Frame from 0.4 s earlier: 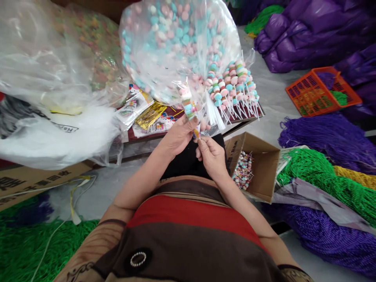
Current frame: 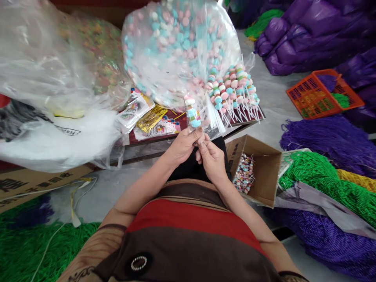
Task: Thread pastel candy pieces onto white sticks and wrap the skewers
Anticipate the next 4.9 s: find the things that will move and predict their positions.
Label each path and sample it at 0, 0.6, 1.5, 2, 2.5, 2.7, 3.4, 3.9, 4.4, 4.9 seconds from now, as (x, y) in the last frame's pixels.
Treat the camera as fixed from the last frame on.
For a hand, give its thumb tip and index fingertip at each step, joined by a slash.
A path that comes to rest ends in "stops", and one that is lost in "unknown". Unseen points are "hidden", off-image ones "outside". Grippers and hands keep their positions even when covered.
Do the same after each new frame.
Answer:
pastel candy skewer in clear wrapper: (192, 113) (200, 121) (195, 114) (151, 100) (147, 101) (148, 100) (148, 103) (148, 103) (148, 103) (157, 102)
gold twist tie: hidden hidden hidden hidden hidden hidden (181, 115) (180, 118) (176, 113) (172, 107)
left hand: (207, 126)/(202, 139) (204, 129)/(201, 142) (194, 126)/(195, 134) (155, 109)/(157, 118) (152, 109)/(154, 117) (153, 109)/(156, 117) (153, 110)/(156, 119) (153, 112)/(155, 119) (152, 110)/(155, 119) (162, 113)/(162, 119)
right hand: (199, 141)/(196, 151) (213, 133)/(212, 120) (194, 110)/(192, 109) (183, 115)/(181, 118) (185, 112)/(183, 113) (185, 115)/(183, 116) (185, 115)/(184, 116) (182, 116)/(182, 117) (186, 118)/(184, 120) (172, 114)/(178, 115)

